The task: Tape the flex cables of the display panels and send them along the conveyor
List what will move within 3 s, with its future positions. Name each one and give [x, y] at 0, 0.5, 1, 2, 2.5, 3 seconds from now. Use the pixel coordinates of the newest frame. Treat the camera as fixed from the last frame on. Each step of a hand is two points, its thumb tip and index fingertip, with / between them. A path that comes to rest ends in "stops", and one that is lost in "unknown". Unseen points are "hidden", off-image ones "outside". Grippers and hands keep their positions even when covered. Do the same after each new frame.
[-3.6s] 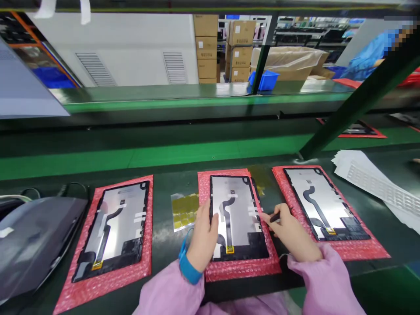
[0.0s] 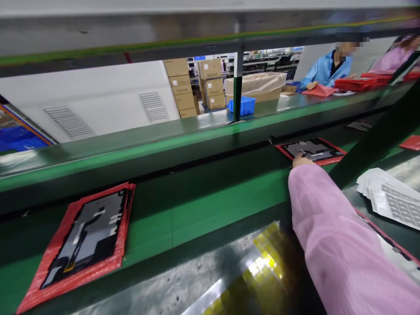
display panel on red bubble sleeve: [310, 151] [267, 156] hidden hidden [87, 244] [106, 215]
black tweezers: hidden [274, 144] hidden outside outside outside
right hand: [287, 162]/[292, 157] [272, 161]/[270, 146] unknown

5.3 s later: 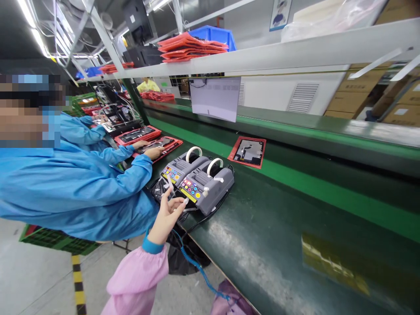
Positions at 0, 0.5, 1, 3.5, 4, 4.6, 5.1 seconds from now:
black tweezers: hidden hidden [309, 306] hidden hidden [261, 275] [242, 219]
white tape strip: [170, 186] [175, 180] [223, 209] [156, 200] [160, 207] [180, 237] [141, 230]
small crumpled white tape piece: [186, 201] [185, 202] [245, 252] hidden hidden [211, 256] [215, 219]
left hand: [187, 203]/[173, 186] [190, 199]/[177, 185] [242, 252]/[226, 216] [163, 203]/[161, 202] [166, 205]/[166, 205] [197, 265]/[178, 242] [165, 241]/[151, 232]

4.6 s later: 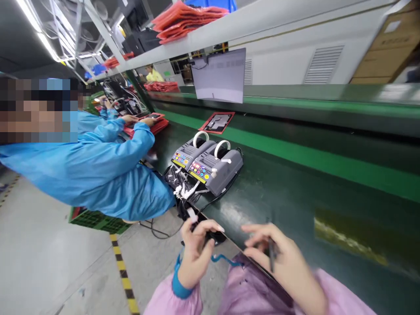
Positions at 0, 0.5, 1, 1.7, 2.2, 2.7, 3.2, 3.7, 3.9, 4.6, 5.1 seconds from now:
black tweezers: [271, 247] [248, 199] [229, 155] [281, 210] [288, 228] [392, 252] [378, 251] stops
white tape strip: [192, 214] [158, 210] [163, 191] [169, 181] [156, 184] [331, 225] outside hidden hidden hidden outside
white tape strip: hidden hidden hidden [188, 189] [195, 186] [355, 235] hidden outside hidden outside hidden
small crumpled white tape piece: [221, 230] [222, 197] [213, 172] [213, 172] [213, 172] hidden hidden hidden hidden hidden hidden
left hand: [209, 237]/[191, 219] [180, 218]/[167, 211] [184, 201]/[169, 197] [185, 192]/[171, 189] [190, 188]/[165, 184] [318, 250]/[321, 231] outside unknown
right hand: [250, 249]/[257, 250] [222, 189]/[238, 194] [220, 171]/[218, 173] [269, 214]/[271, 222] [295, 232]/[284, 238] [409, 278]/[372, 249] unknown

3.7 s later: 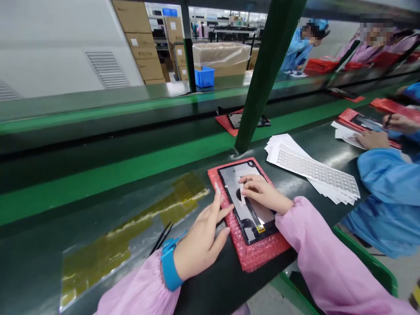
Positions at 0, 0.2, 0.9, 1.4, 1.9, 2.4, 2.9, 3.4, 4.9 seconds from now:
display panel on red bubble sleeve: [249, 201] [249, 201] [249, 201] [253, 201] [231, 211] [183, 235] stops
white tape strip: [217, 188] [228, 196] [267, 224] [217, 181] [188, 191] [195, 219] [241, 200] [242, 207] hidden
left hand: [226, 229]/[220, 191] [234, 226]/[236, 193] [240, 228]/[256, 211] [224, 209]/[214, 186] [200, 217]/[189, 194] [192, 270]/[192, 230] [223, 238]/[238, 228] [230, 226]/[242, 218] [236, 205]/[233, 210]
right hand: [240, 191]/[245, 197] [240, 194]/[243, 199] [233, 192]/[238, 185] [271, 181]/[275, 187] [254, 194]/[259, 193] [208, 230]/[207, 217] [238, 198]/[241, 203] [238, 203]/[239, 207] [268, 190]/[277, 184]

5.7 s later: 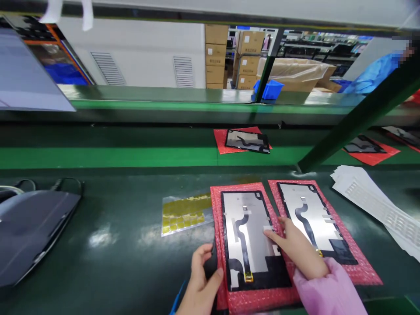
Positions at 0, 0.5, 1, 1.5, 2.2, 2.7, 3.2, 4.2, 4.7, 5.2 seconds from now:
display panel on red bubble sleeve: [254, 240] [249, 245] [66, 221] [95, 230] stops
display panel on red bubble sleeve: [246, 141] [246, 141] [246, 141] [246, 141] [220, 148] [215, 143] [208, 193] [199, 215] [201, 218] [201, 218]
black tweezers: [211, 227] [211, 227] [211, 227] hidden hidden hidden hidden [260, 202] [252, 216] [253, 217]
left hand: [220, 264]/[210, 247] [203, 265]/[196, 247] unknown
right hand: [265, 228]/[274, 220] [252, 224]/[256, 221] [85, 190]/[99, 194] [191, 221]/[181, 225] [233, 139]/[237, 137] [219, 137]/[220, 141] [212, 188]/[218, 191] [255, 189]/[248, 199] [234, 208]/[243, 217] [236, 209]/[244, 217]

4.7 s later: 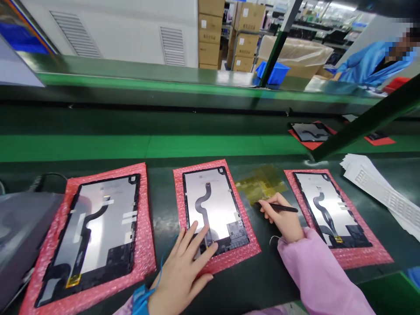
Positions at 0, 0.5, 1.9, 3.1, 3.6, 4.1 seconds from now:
black tweezers: [278, 207] [278, 207] [243, 256] hidden [243, 269] outside
right hand: [259, 200]/[265, 208] [259, 201]/[266, 209] [224, 245]/[229, 259] unknown

